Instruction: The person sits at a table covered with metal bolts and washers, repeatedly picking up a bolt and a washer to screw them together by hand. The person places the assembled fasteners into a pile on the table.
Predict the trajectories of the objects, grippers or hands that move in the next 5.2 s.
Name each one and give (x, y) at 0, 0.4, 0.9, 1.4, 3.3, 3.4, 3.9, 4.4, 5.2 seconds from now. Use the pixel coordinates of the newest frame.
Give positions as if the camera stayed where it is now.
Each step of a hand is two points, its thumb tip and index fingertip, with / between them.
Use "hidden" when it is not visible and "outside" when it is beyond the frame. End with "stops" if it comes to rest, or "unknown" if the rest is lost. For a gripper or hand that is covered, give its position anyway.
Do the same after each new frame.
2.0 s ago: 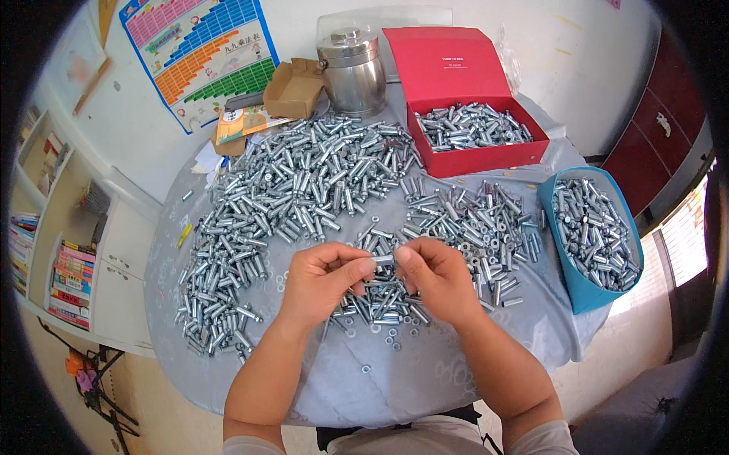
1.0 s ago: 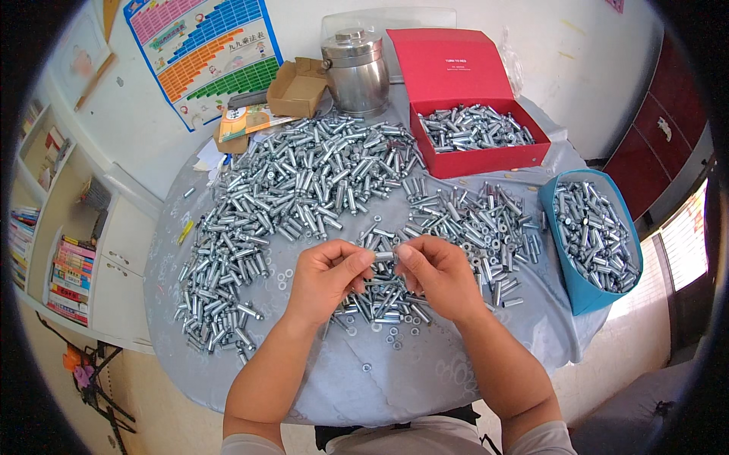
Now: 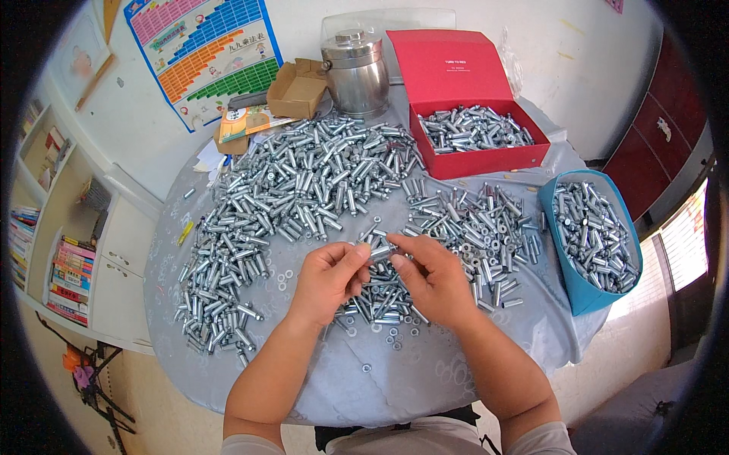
left hand: (364, 247)/(368, 264) (362, 254)/(365, 252) (352, 260)/(355, 258) (311, 220)/(319, 212) (367, 250)/(373, 256) (367, 250)/(373, 255) (365, 247)/(369, 257) (364, 244)/(367, 260) (365, 246)/(369, 252)
right hand: (397, 263)/(394, 241) (403, 260)/(399, 246) (410, 256)/(411, 243) (406, 257)/(408, 243) (401, 257)/(399, 242) (402, 257)/(400, 241) (402, 254)/(399, 243) (402, 254)/(398, 249) (399, 265)/(399, 245)

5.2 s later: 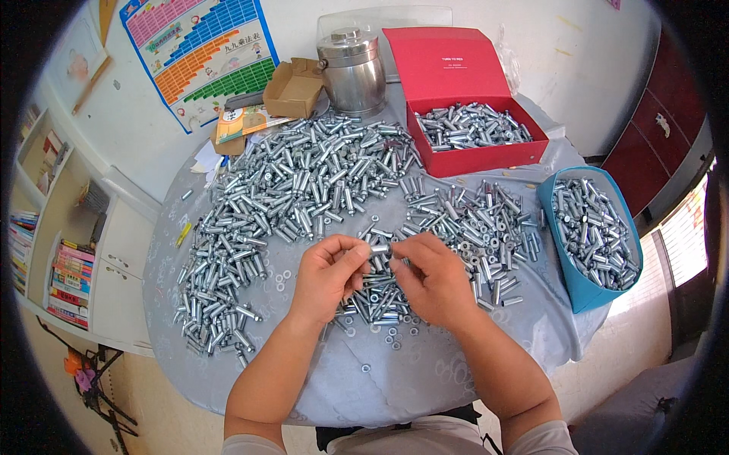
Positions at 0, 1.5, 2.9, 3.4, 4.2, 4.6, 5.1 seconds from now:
left hand: (363, 245)/(367, 252) (348, 232)/(341, 225) (362, 258)/(371, 259) (357, 251)/(366, 259) (346, 240)/(349, 277) (359, 248)/(364, 275) (365, 260)/(371, 257)
right hand: (397, 264)/(398, 244) (412, 244)/(413, 238) (397, 258)/(393, 251) (395, 265)/(392, 253) (393, 273)/(389, 255) (394, 267)/(392, 247) (393, 269)/(391, 255)

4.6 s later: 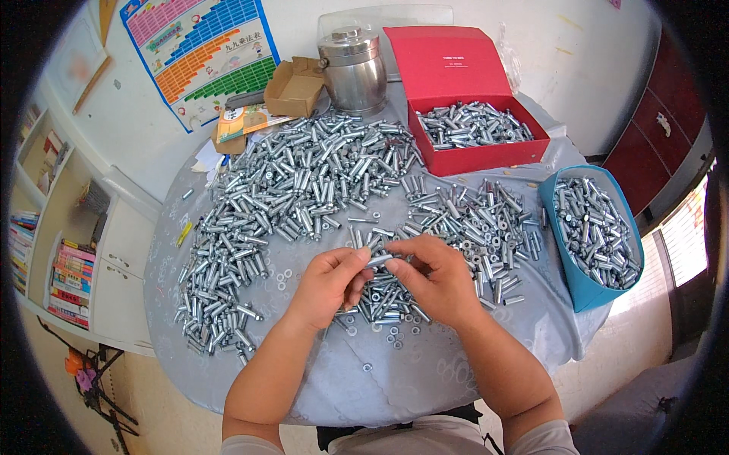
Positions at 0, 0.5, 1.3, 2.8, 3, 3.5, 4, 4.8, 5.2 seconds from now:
left hand: (360, 247)/(365, 274) (366, 259)/(372, 256) (316, 246)/(323, 238) (347, 271)/(352, 272) (348, 270)/(354, 271) (336, 274)/(343, 272) (349, 281)/(354, 267) stops
right hand: (395, 266)/(393, 246) (394, 268)/(392, 254) (409, 255)/(411, 241) (379, 271)/(379, 265) (378, 272)/(378, 266) (373, 279)/(371, 271) (383, 274)/(382, 263) (383, 279)/(378, 262) (386, 271)/(380, 266)

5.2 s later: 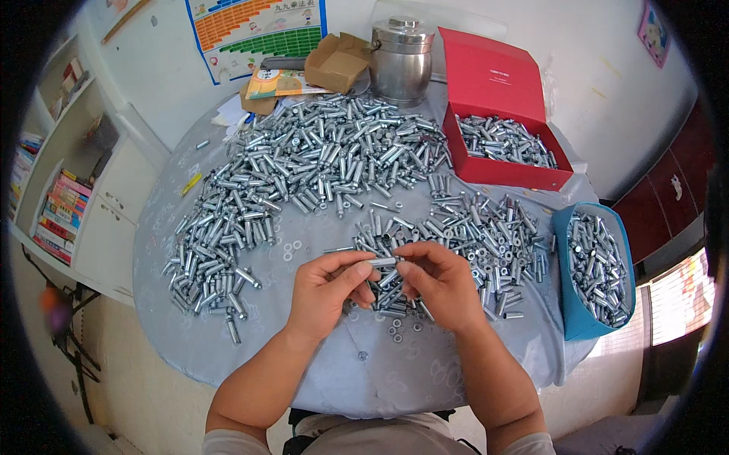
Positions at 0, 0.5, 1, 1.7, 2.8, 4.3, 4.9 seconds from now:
left hand: (362, 264)/(371, 255) (362, 263)/(372, 258) (357, 257)/(366, 258) (373, 271)/(377, 265) (329, 216)/(331, 203) (370, 261)/(379, 256) (366, 257)/(376, 253)
right hand: (405, 261)/(398, 255) (400, 271)/(397, 259) (403, 267)/(401, 247) (398, 271)/(399, 257) (435, 244)/(439, 238) (404, 269)/(405, 255) (406, 263)/(404, 253)

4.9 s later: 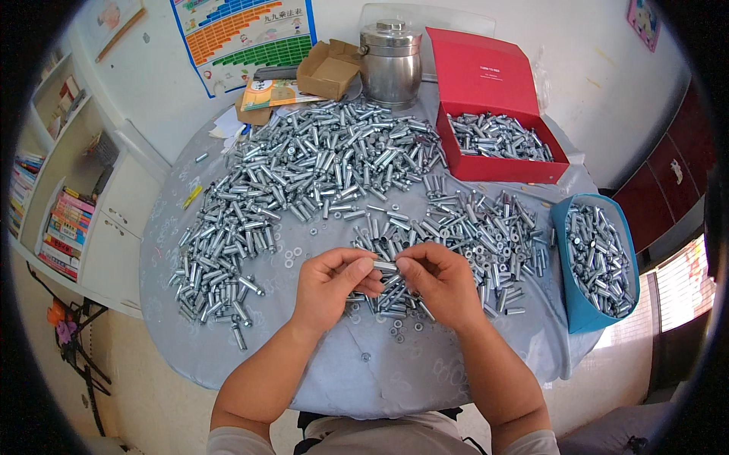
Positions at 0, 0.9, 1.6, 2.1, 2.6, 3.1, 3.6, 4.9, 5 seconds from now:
left hand: (363, 261)/(373, 256) (363, 261)/(374, 256) (363, 260)/(372, 250) (370, 265)/(374, 260) (334, 245)/(337, 239) (288, 224)/(294, 215) (370, 261)/(374, 243) (366, 264)/(374, 256) (366, 264)/(373, 256)
right hand: (402, 264)/(401, 254) (404, 264)/(403, 252) (414, 250)/(413, 236) (403, 261)/(402, 252) (430, 249)/(433, 240) (425, 250)/(427, 241) (409, 253)/(405, 272) (398, 269)/(399, 252) (399, 268)/(398, 254)

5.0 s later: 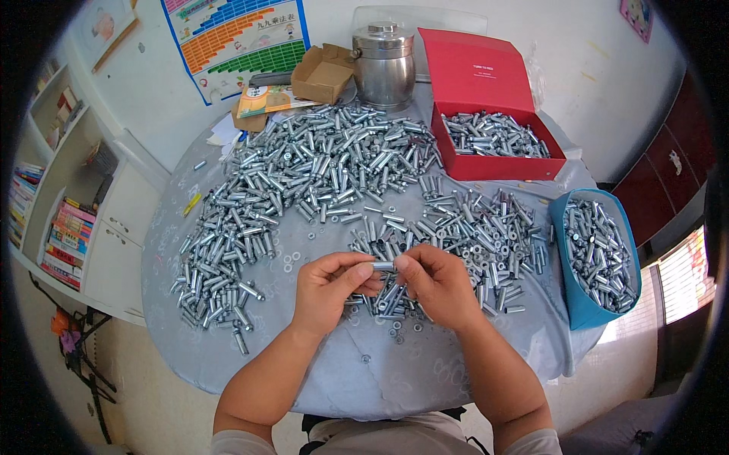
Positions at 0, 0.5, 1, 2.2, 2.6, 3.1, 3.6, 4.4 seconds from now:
silver expansion bolt: (384, 266) (382, 266) (383, 264) (385, 256) (371, 289) (352, 330) stops
silver expansion bolt: hidden hidden hidden hidden hidden hidden (363, 235) (380, 259)
left hand: (364, 267)/(371, 258) (362, 265)/(369, 258) (362, 264)/(368, 257) (362, 265)/(364, 263) (306, 229)/(313, 218) (294, 228)/(297, 222) (351, 238)/(350, 224) (363, 262)/(366, 249)
right hand: (396, 269)/(396, 255) (398, 268)/(396, 260) (400, 265)/(397, 257) (412, 260)/(417, 252) (424, 250)/(429, 237) (421, 250)/(425, 238) (419, 243)/(410, 252) (398, 264)/(398, 252)

